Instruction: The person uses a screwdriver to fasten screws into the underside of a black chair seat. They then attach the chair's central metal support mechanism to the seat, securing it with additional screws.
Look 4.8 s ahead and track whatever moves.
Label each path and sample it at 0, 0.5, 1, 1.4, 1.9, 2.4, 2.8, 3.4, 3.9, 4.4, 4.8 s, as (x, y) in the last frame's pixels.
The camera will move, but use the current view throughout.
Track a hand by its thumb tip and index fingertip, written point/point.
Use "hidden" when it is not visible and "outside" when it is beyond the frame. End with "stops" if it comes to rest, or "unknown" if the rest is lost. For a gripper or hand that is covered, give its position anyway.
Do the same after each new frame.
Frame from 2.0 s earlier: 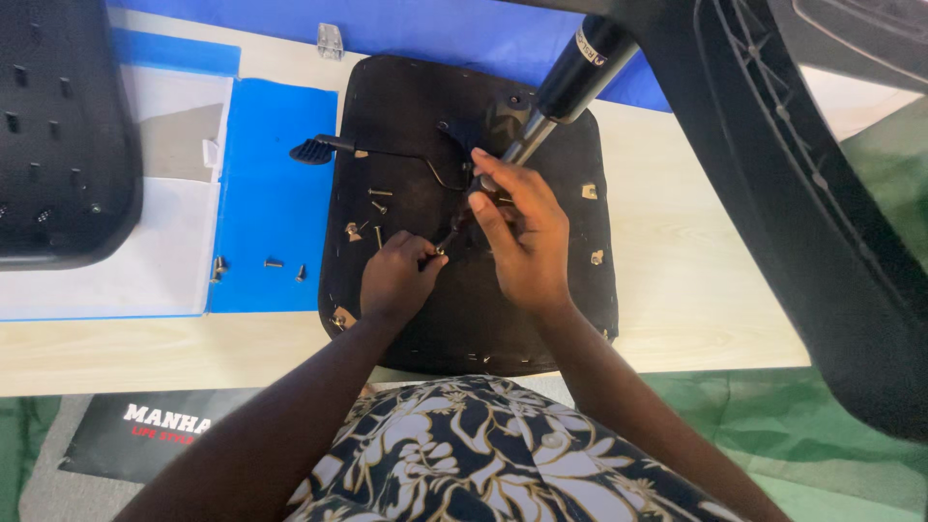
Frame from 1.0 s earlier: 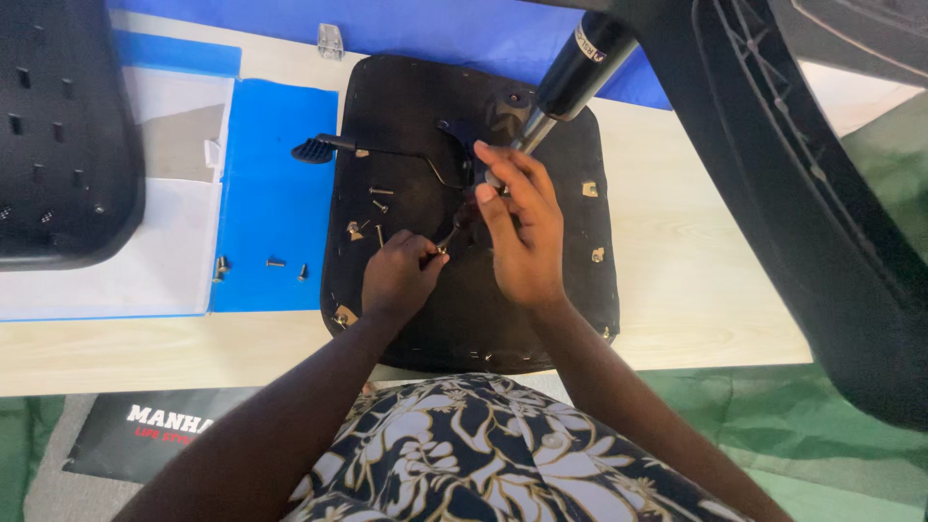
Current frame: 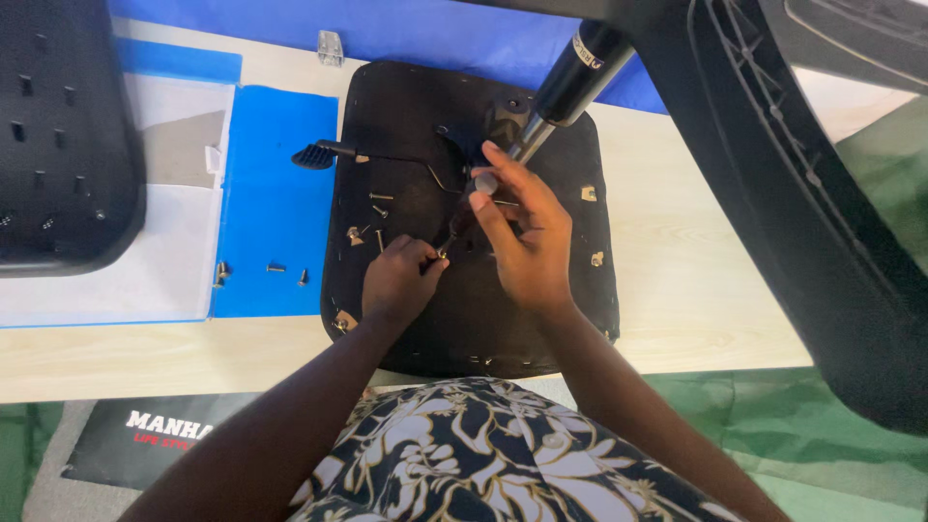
right hand: (478, 199)/(481, 154) (472, 202)/(471, 167) (485, 198)/(478, 165) (490, 196)/(480, 164) (492, 201)/(479, 169) (480, 200)/(479, 165) (482, 197)/(476, 168) (488, 194)/(479, 163) (484, 198)/(476, 165) (465, 203)/(464, 173) (483, 195)/(482, 163)

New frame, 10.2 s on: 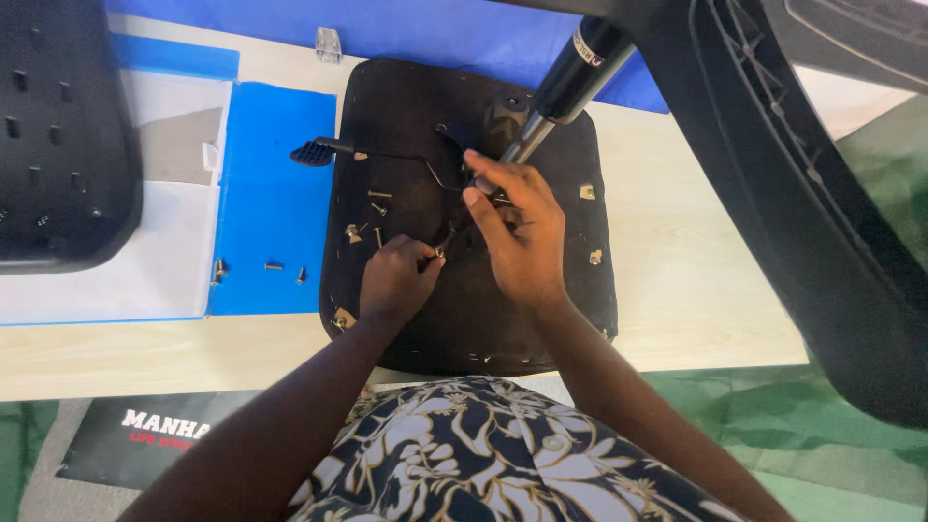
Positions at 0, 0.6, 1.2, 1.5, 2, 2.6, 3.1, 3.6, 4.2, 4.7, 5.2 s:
right hand: (473, 195)/(473, 157) (474, 197)/(469, 167) (479, 202)/(469, 168) (476, 197)/(469, 164) (467, 199)/(468, 169) (492, 193)/(481, 157) (484, 194)/(476, 161) (472, 197)/(468, 167) stops

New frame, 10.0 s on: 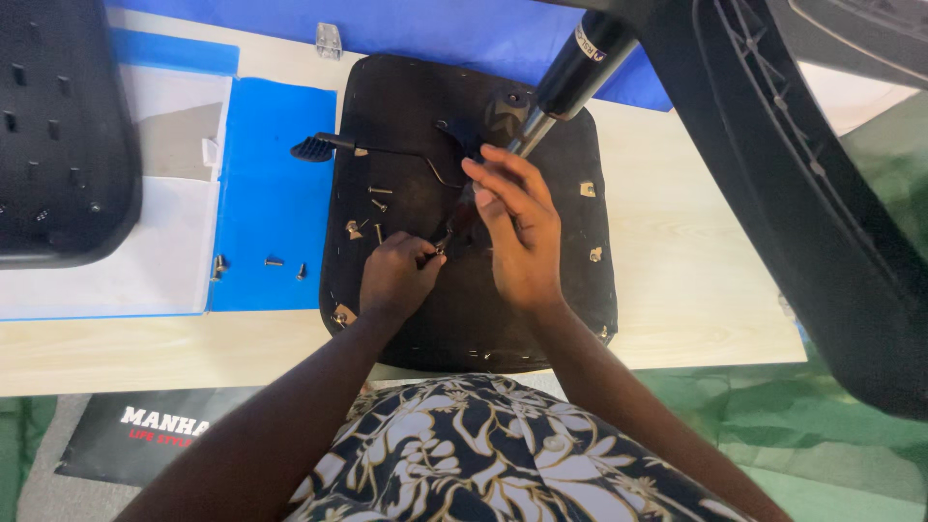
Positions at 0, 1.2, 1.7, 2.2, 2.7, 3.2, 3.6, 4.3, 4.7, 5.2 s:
left hand: (441, 260)/(430, 254) (444, 253)/(432, 253) (428, 242)/(424, 239) (429, 241)/(425, 238) (433, 248)/(426, 240) (433, 255)/(426, 215) (439, 259)/(426, 216) stops
right hand: (480, 196)/(471, 171) (482, 195)/(476, 168) (473, 200)/(475, 173) (486, 194)/(476, 170) (494, 191)/(481, 163) (488, 197)/(475, 166) (492, 193)/(475, 169) (467, 202)/(469, 173) (472, 202)/(476, 168) (458, 200)/(456, 172)

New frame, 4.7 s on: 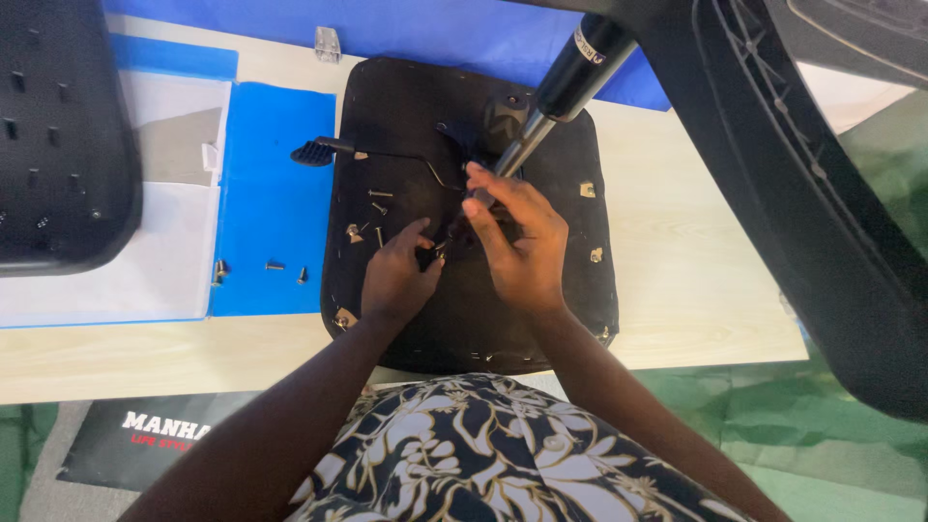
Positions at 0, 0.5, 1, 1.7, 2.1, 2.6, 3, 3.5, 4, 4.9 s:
right hand: (468, 205)/(471, 172) (455, 204)/(452, 176) (470, 204)/(464, 176) (462, 205)/(461, 175) (457, 210)/(458, 178) (476, 198)/(472, 167) (475, 199)/(470, 171) (483, 196)/(470, 166) (479, 201)/(470, 172) (461, 202)/(474, 176)

